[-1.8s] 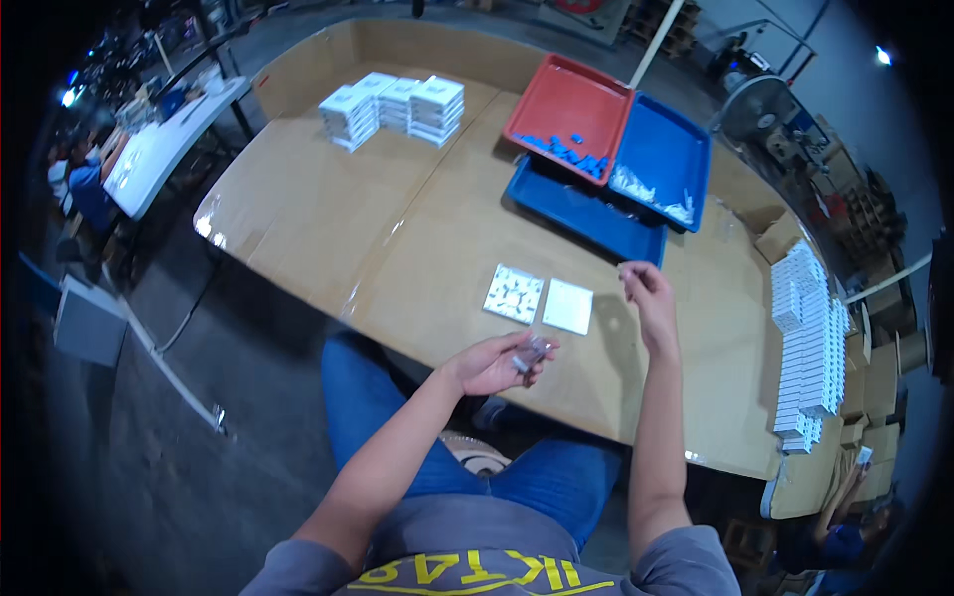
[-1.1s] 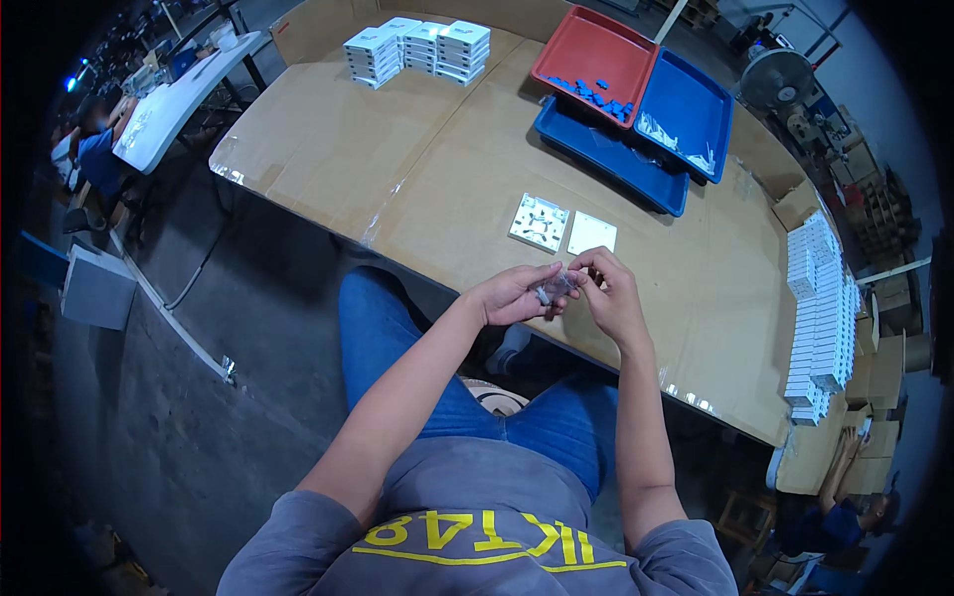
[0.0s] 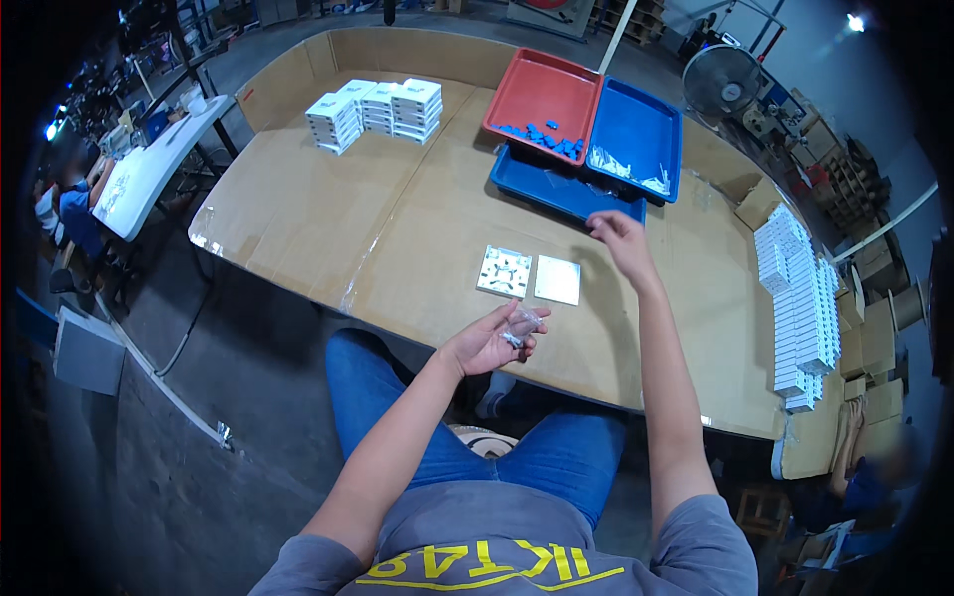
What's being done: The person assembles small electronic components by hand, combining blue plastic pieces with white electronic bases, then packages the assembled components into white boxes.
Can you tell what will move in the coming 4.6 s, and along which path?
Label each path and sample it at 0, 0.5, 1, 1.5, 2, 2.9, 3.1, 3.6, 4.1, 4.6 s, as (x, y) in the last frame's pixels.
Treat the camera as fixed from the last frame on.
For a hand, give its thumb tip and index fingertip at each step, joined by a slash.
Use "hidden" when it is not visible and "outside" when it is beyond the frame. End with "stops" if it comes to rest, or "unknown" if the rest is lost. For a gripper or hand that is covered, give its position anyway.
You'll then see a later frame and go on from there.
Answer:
small white plastic piece: hidden hidden (621, 168) (617, 179) (544, 307) hidden hidden hidden hidden hidden
left hand: (511, 298)/(546, 315) (513, 304)/(545, 315) (519, 301)/(552, 315) (516, 307)/(548, 315) (519, 302)/(544, 312) (528, 332)/(551, 317) (528, 330)/(551, 318) (521, 303)/(550, 312) (524, 306)/(546, 314) (523, 314)/(542, 321)
right hand: (598, 220)/(590, 220) (630, 172)/(628, 164) (622, 171)/(623, 165) (617, 176)/(615, 173) (554, 306)/(553, 301) (536, 309)/(535, 314) (537, 313)/(538, 317) (538, 311)/(533, 310) (532, 329)/(530, 332) (527, 325)/(522, 333)

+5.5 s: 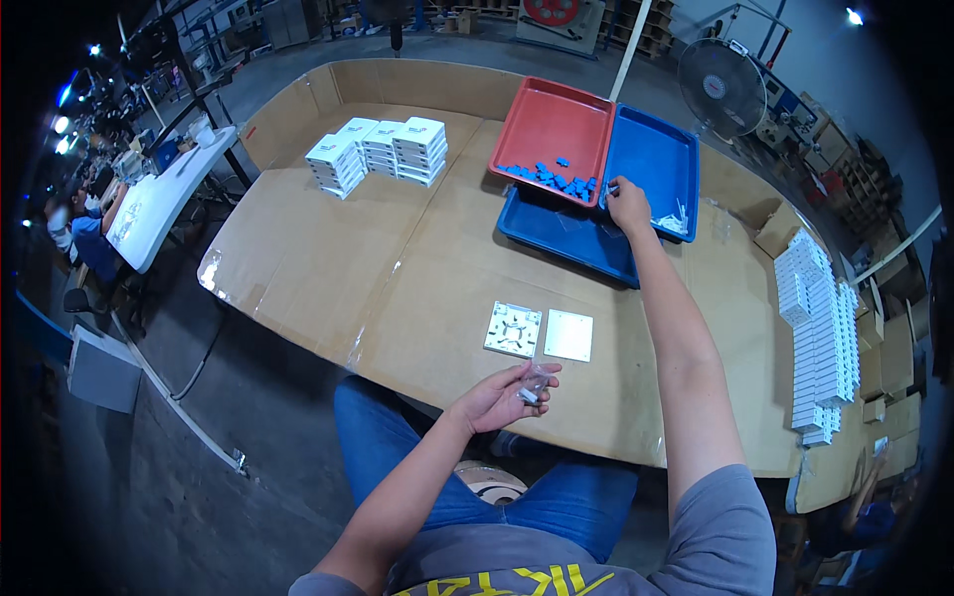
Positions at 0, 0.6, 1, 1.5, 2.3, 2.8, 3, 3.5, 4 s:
small clear plastic parts bag: (534, 383) (533, 383) (534, 383) (531, 376) (535, 388) (529, 393) (541, 393) (553, 420) (541, 432)
small white plastic piece: hidden hidden (618, 180) (614, 248) (544, 378) hidden hidden hidden hidden
left hand: (525, 362)/(557, 369) (524, 359)/(558, 368) (528, 365)/(558, 368) (521, 358)/(553, 362) (536, 368)/(557, 374) (531, 368)/(554, 380) (534, 384)/(557, 389) (547, 419)/(555, 406) (550, 430)/(545, 420)
right hand: (612, 195)/(612, 184) (612, 192)/(611, 181) (621, 170)/(622, 168) (634, 250)/(633, 246) (556, 373)/(553, 370) (547, 398)/(539, 392) (555, 394)/(547, 386) (563, 423)/(576, 399) (558, 442)/(564, 432)

